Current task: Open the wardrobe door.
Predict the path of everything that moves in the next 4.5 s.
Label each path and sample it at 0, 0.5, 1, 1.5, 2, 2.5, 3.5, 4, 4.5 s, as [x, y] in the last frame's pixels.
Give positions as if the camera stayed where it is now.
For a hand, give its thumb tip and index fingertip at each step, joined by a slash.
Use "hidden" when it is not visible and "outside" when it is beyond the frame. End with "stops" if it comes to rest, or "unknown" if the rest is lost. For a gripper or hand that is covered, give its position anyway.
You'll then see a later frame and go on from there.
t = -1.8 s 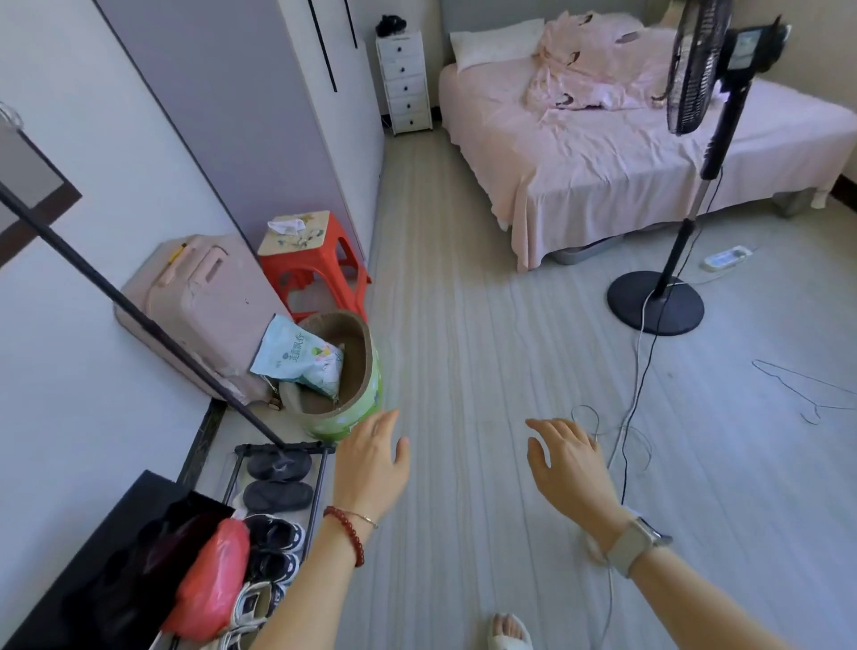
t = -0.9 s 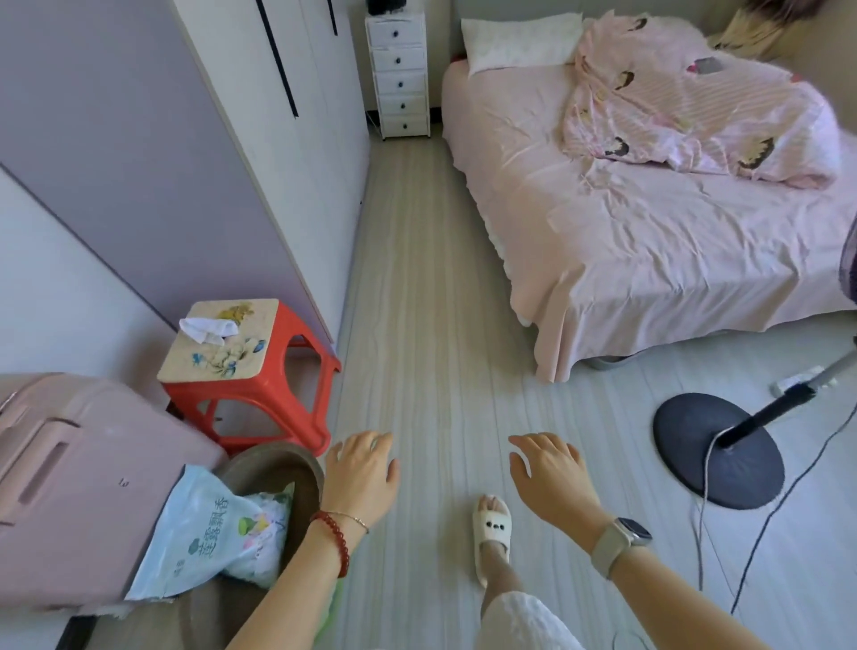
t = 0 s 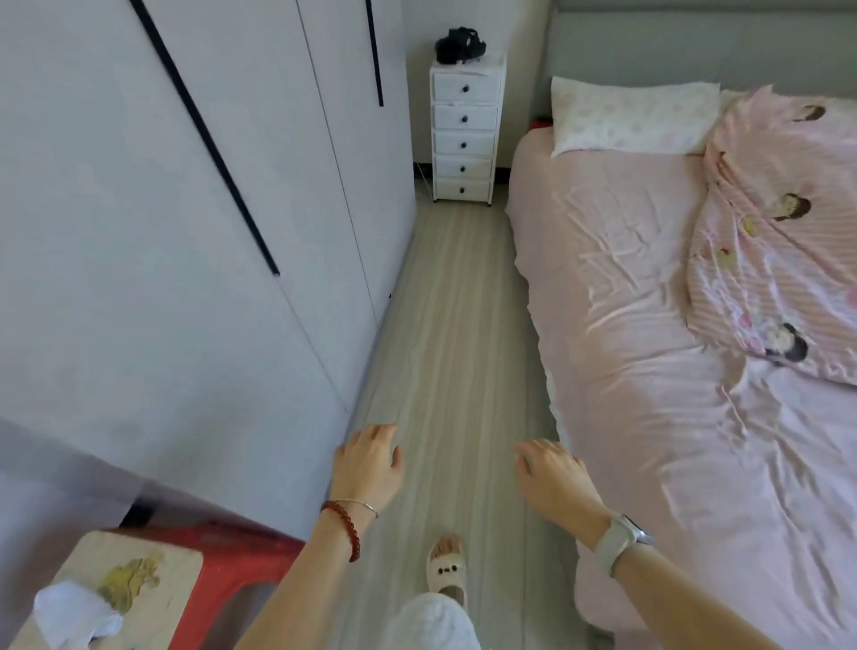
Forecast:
wardrobe door with long black handle: [147, 295] [147, 295] [147, 295] [147, 295] outside outside outside outside outside
plain wardrobe door without handle: [279, 174] [279, 174] [279, 174] [279, 174] [279, 174] [279, 174] [279, 174] [279, 174] outside
left hand: [395, 437]/[394, 418] [386, 226]/[381, 219] [262, 21]/[246, 27] outside outside outside unknown
right hand: [524, 454]/[514, 462] [461, 227]/[452, 227] [306, 64]/[284, 55] [191, 9]/outside [204, 35]/outside [281, 6]/outside [365, 276]/[303, 306] [252, 132]/[209, 143] outside

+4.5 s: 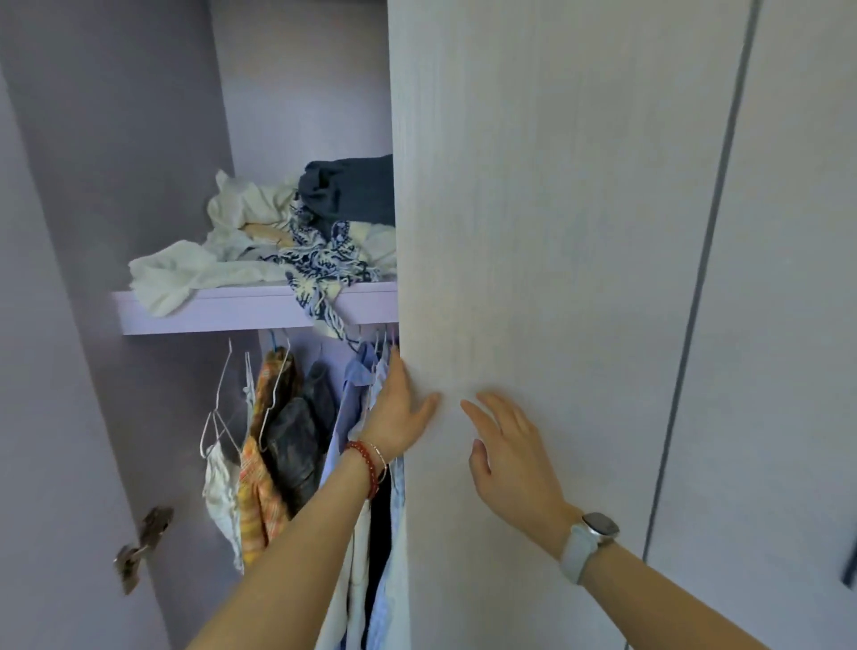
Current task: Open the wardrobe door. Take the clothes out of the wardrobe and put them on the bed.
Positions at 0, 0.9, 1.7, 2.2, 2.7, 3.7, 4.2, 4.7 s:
plain wardrobe door without handle: [549, 322] [726, 500] [827, 400] [837, 452] stops
light T-shirt with pink paw prints on a hanger: hidden [568, 460] [568, 460] [568, 460] [568, 460] [540, 449] [584, 571] outside
left hand: [440, 389]/[405, 342] outside/[724, 530] outside [736, 511]/[727, 465] [546, 414]/[549, 389] [521, 401]/[527, 385] [596, 434]/[591, 402] outside
right hand: [479, 440]/[467, 403] outside/[695, 593] outside outside/[852, 579] [586, 441]/[587, 421] [570, 381]/[571, 393] [680, 554]/[679, 564] unknown

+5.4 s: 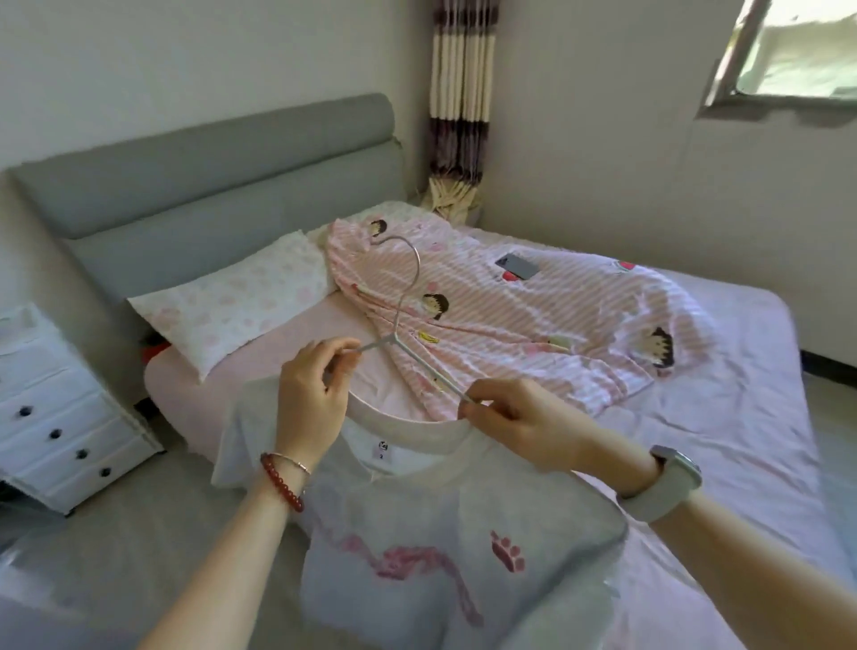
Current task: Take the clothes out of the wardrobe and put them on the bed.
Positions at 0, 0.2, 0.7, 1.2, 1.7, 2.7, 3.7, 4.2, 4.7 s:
light T-shirt with pink paw prints on a hanger: [428, 556] [527, 530] [758, 496] [698, 503] [693, 511] [640, 422] stops
left hand: [364, 345]/[361, 345] [516, 308]/[505, 316] [769, 293]/[766, 295] [660, 431]/[656, 411] [609, 488]/[594, 477] [560, 526]/[550, 499] unknown
right hand: [460, 402]/[461, 425] [607, 365]/[610, 385] outside [789, 408]/[789, 398] [772, 584]/[780, 590] [665, 582]/[668, 559] unknown

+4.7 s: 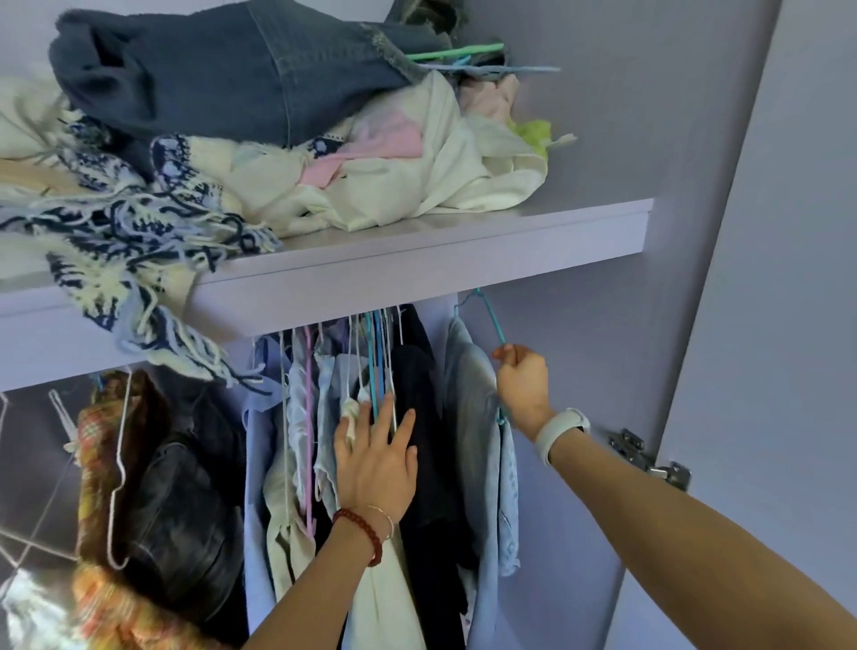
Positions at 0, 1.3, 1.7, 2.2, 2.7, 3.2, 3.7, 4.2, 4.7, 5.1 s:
blue jeans on a turquoise hanger: [482, 456] outside hidden hidden hidden hidden hidden hidden hidden hidden
black collared top on a hanger: [428, 456] [428, 456] [428, 456] [428, 456] [428, 456] [428, 456] [428, 456] [428, 456] [447, 435] [470, 404]
left hand: [407, 449]/[401, 428] outside unknown

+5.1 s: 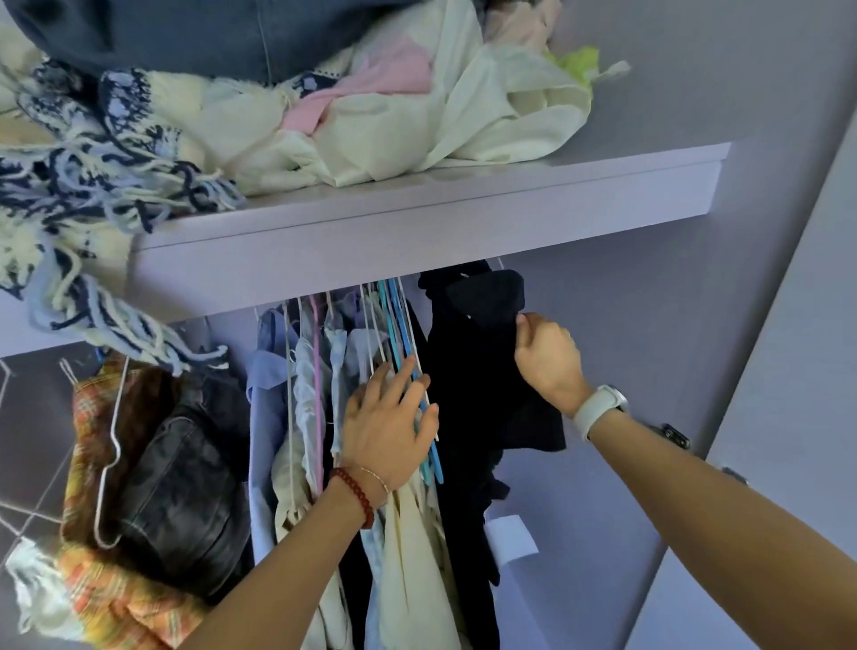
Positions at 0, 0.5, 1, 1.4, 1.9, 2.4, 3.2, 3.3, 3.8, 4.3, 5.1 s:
black collared top on a hanger: [489, 389] [598, 628] outside hidden hidden hidden hidden hidden hidden hidden hidden
black trousers on a white hanger: hidden [444, 458] [444, 458] [444, 458] [444, 458] [444, 458] [444, 458] [444, 458] [444, 458] [463, 501] [470, 465]
left hand: [435, 403]/[427, 387] [547, 522]/[546, 472] outside unknown
right hand: [524, 313]/[521, 334] [686, 589]/[685, 585] unknown

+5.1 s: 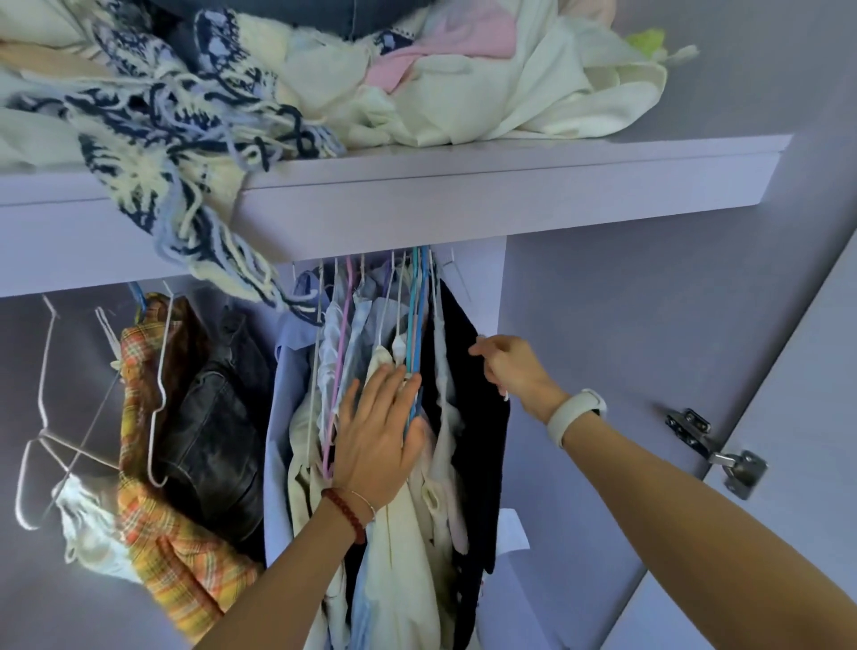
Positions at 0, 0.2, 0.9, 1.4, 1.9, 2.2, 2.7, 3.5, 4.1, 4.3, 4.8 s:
black trousers on a white hanger: [479, 442] [486, 441] [609, 645] outside hidden hidden hidden hidden hidden hidden hidden
left hand: [413, 411]/[414, 373] [423, 410]/[422, 374] [534, 467]/[542, 429] outside unknown
right hand: [478, 345]/[470, 353] [519, 314]/[498, 330] [703, 560]/[674, 572] unknown

